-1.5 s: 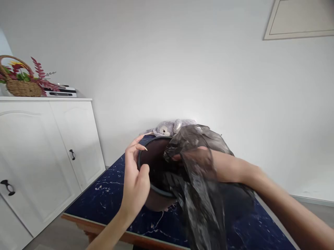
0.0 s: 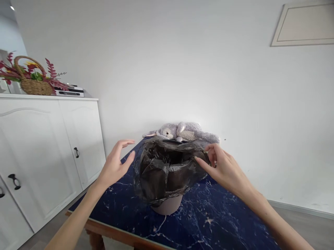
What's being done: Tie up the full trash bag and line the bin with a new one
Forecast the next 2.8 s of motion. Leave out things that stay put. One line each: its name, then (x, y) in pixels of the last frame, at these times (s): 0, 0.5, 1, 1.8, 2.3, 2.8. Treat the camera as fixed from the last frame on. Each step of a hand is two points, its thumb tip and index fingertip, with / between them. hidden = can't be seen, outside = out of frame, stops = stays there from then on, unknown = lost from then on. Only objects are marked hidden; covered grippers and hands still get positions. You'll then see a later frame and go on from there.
small brown trash bin: (166, 182) (166, 182) (166, 182) (204, 191) (245, 188) (246, 187)
empty black trash bag: (168, 168) (167, 168) (167, 169) (204, 177) (247, 174) (254, 176)
left hand: (135, 154)/(135, 145) (151, 135)/(150, 140) (149, 145)/(149, 145) (152, 204)/(154, 183) (144, 198)/(147, 187) (144, 198)/(147, 187)
right hand: (197, 158)/(203, 153) (188, 146)/(191, 151) (195, 150)/(196, 148) (202, 184)/(217, 191) (259, 180)/(256, 168) (218, 226)/(214, 223)

